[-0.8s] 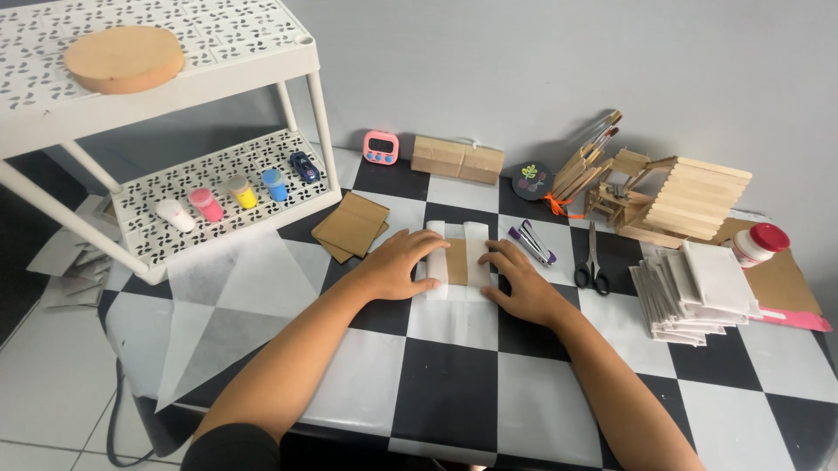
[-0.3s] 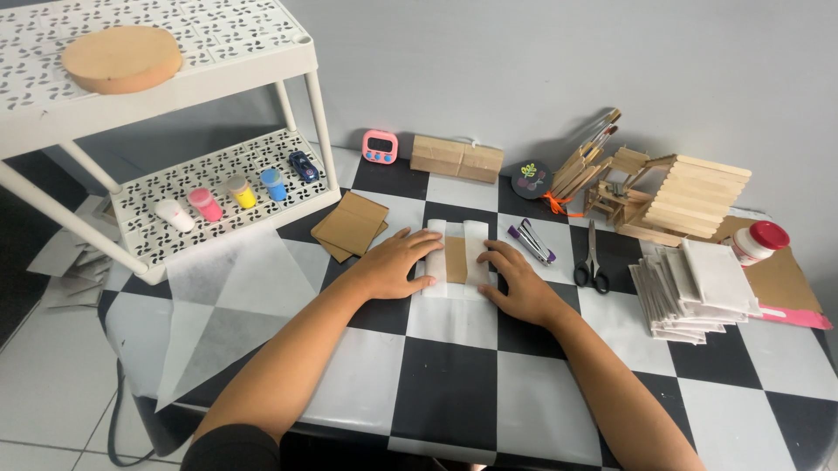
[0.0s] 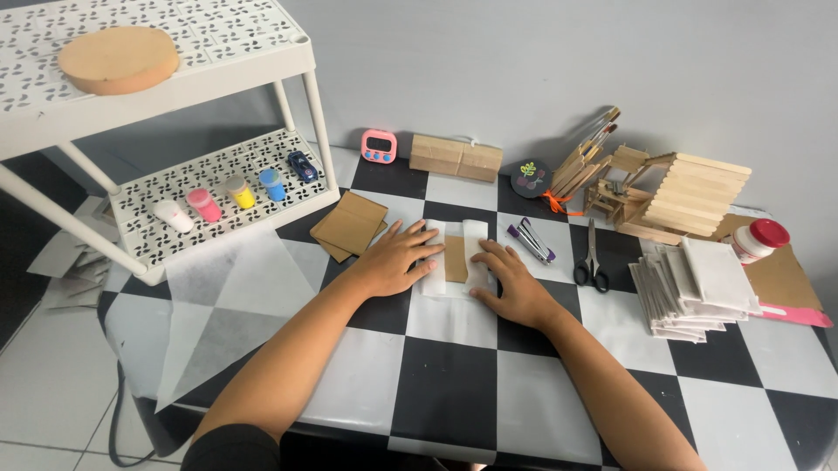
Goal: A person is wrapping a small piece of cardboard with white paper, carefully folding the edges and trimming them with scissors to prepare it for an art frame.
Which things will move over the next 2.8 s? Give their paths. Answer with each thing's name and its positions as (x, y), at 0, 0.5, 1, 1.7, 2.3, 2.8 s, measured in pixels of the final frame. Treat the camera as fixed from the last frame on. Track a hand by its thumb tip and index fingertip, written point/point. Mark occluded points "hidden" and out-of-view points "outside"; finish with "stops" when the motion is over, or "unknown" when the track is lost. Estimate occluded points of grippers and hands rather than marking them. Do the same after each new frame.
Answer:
left hand: (437, 264)/(444, 248) (437, 277)/(443, 249) (437, 278)/(441, 254) (444, 291)/(434, 273) (434, 280)/(446, 273) (430, 275)/(443, 271)
right hand: (472, 291)/(472, 264) (468, 305)/(471, 269) (469, 299)/(471, 288) (476, 288)/(475, 286) (476, 290)/(473, 288) (477, 276)/(468, 278)

